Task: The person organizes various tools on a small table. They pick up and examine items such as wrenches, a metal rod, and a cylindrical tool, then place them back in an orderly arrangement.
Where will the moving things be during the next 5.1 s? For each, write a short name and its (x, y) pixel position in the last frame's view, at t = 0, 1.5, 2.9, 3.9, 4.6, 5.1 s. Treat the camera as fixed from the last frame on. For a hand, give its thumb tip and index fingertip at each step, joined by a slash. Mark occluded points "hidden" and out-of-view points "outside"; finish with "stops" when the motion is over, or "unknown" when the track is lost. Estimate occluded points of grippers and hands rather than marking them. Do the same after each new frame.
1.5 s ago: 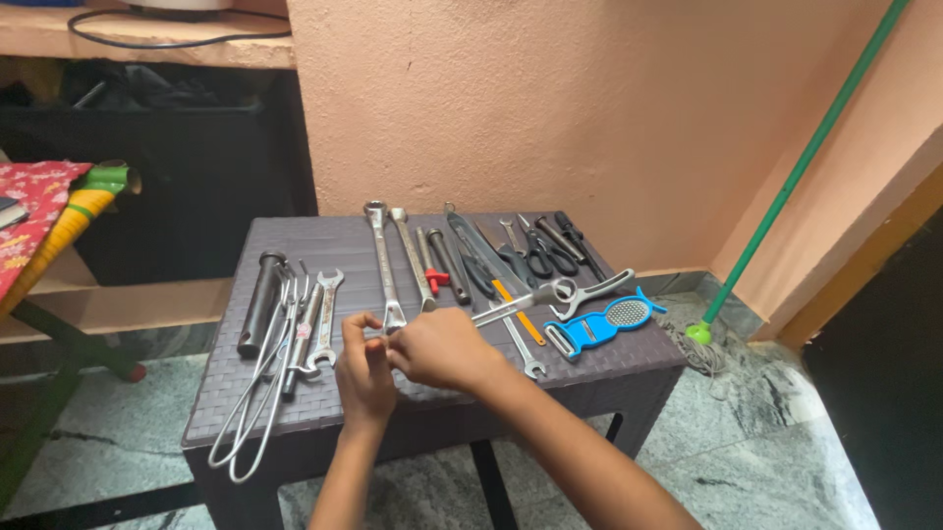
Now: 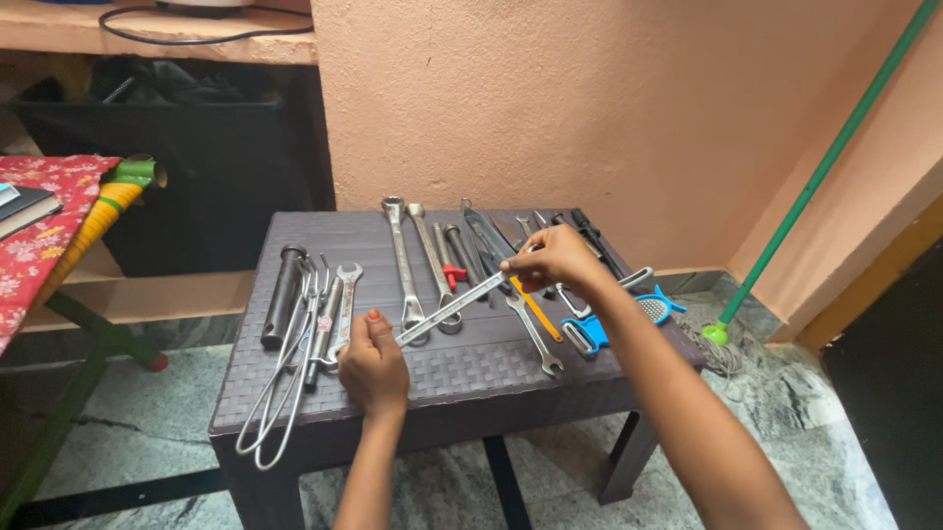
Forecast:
slim offset ring spanner: (449, 308) (460, 286) (472, 301) (404, 281) (375, 246) (356, 279)
left hand: (376, 314)/(385, 329) (420, 310)/(412, 343) (426, 317)/(419, 348) (372, 310)/(385, 351) (332, 320)/(361, 288) (365, 314)/(394, 298)
right hand: (506, 266)/(519, 270) (509, 263)/(521, 221) (565, 212)/(533, 248) (390, 206)/(395, 236) (341, 287)/(338, 312) (371, 323)/(378, 321)

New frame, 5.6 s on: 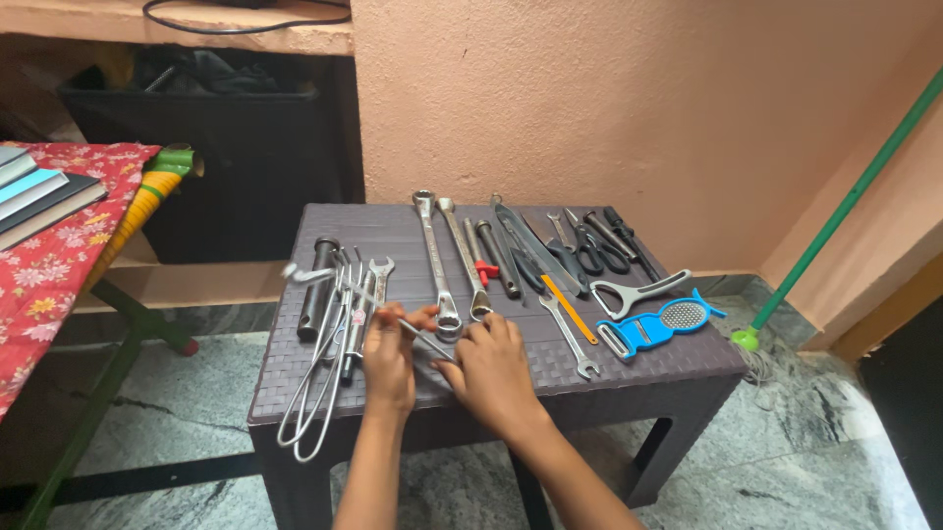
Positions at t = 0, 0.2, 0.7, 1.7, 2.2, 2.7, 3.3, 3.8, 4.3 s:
slim offset ring spanner: (401, 324) (403, 324) (405, 322) (403, 324) (428, 324) (452, 332) (462, 324) (485, 321) (476, 333)
left hand: (380, 313)/(404, 314) (383, 312)/(405, 316) (387, 310)/(406, 313) (377, 306)/(400, 314) (414, 309)/(428, 322) (457, 331)/(465, 327) (424, 312)/(437, 310) (388, 304)/(390, 292) (390, 327)/(405, 301)
right hand: (435, 367)/(459, 357) (461, 380)/(475, 369) (496, 362)/(495, 345) (495, 376)/(490, 388) (537, 322)/(534, 314) (516, 326)/(533, 307) (528, 326)/(535, 318) (557, 320)/(547, 316) (558, 320)/(544, 317)

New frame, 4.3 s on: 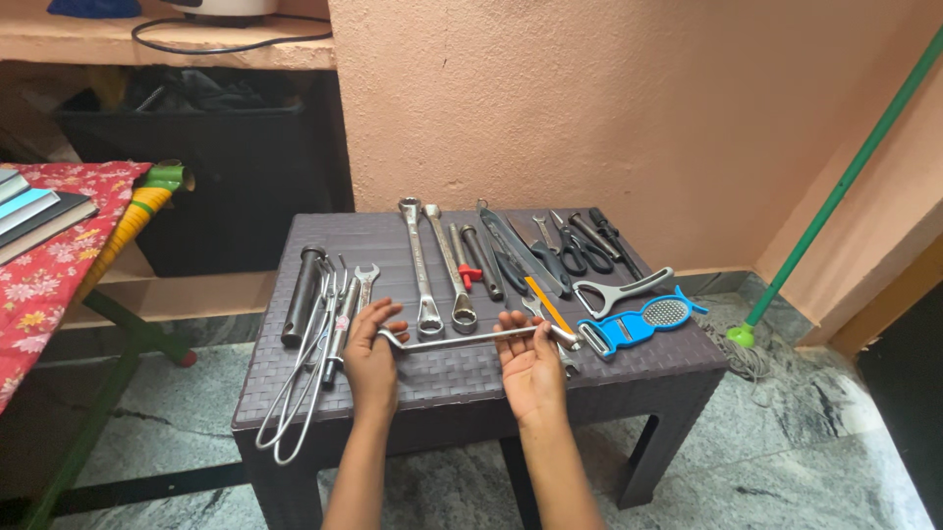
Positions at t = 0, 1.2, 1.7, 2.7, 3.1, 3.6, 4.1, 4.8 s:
slim offset ring spanner: (469, 339) (520, 327) (478, 256) (387, 240) (391, 258) (387, 265) (397, 254) (397, 259)
left hand: (384, 334)/(397, 309) (459, 334)/(450, 340) (413, 317)/(442, 344) (383, 308)/(399, 294) (407, 328)/(394, 292) (407, 327)/(395, 298) (400, 331)/(396, 303) (402, 328)/(389, 297)
right hand: (550, 324)/(536, 321) (495, 317)/(481, 327) (425, 317)/(421, 291) (403, 287)/(402, 280) (401, 288)/(409, 283) (400, 294)/(406, 274) (397, 301)/(399, 285) (393, 281)/(399, 265)

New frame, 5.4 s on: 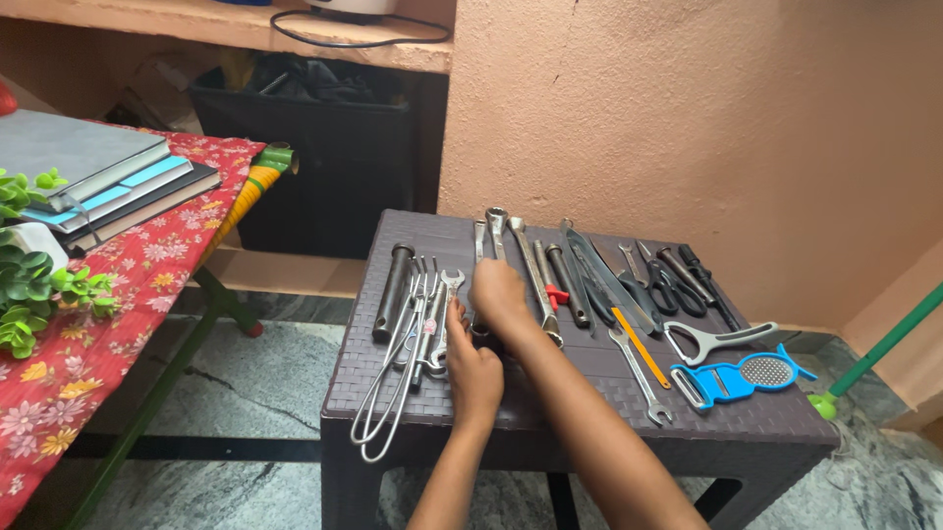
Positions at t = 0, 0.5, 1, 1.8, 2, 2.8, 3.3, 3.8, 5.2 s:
large open-ended wrench: (445, 317) (445, 317) (445, 317) (445, 317) (445, 317) (459, 316) (497, 359) (539, 380) (544, 312)
left hand: (476, 354)/(451, 299) (482, 349)/(456, 297) (485, 353)/(465, 300) (483, 353)/(464, 299) (483, 353)/(463, 299) (453, 358)/(419, 320) (456, 340)/(449, 308) (470, 328)/(459, 300) (538, 364)/(538, 355)
right hand: (480, 286)/(483, 284) (487, 282)/(484, 281) (481, 278)/(482, 278) (483, 275)/(485, 270) (481, 277)/(484, 271) (459, 364)/(451, 351) (515, 444)/(513, 395) (601, 402)/(589, 386) (542, 313)/(538, 301)

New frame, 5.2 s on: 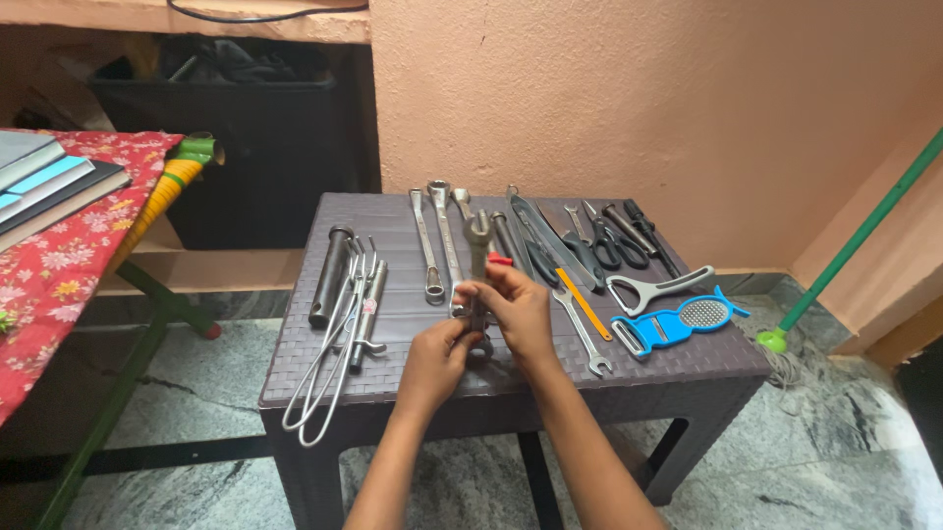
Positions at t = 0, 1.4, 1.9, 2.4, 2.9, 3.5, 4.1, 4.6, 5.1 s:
large open-ended wrench: (479, 283) (494, 302) (507, 318) (520, 311) (496, 304) (489, 303) stops
left hand: (476, 335)/(476, 326) (486, 345)/(484, 340) (479, 336)/(477, 336) (485, 344)/(485, 338) (481, 341)/(484, 335) (486, 350)/(482, 344) stops
right hand: (474, 284)/(470, 272) (499, 282)/(490, 270) (536, 321)/(524, 318) (571, 259)/(557, 239) (513, 244)/(502, 245) (510, 249)/(493, 250) (497, 233)/(484, 248) (512, 232)/(479, 259) (515, 240)/(485, 266)

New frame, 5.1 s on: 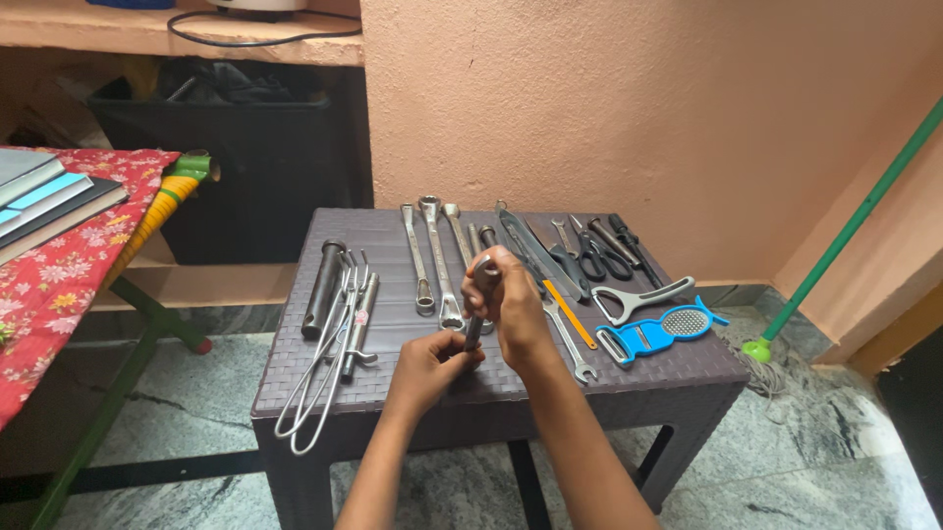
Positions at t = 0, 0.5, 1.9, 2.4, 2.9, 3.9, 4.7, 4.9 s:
right hand: (503, 249)/(475, 274) (502, 259)/(458, 274) (482, 257)/(485, 252) (479, 285)/(465, 259) (520, 279)/(494, 259) (509, 249)/(484, 274) (513, 261)/(495, 289) (515, 262)/(501, 289)

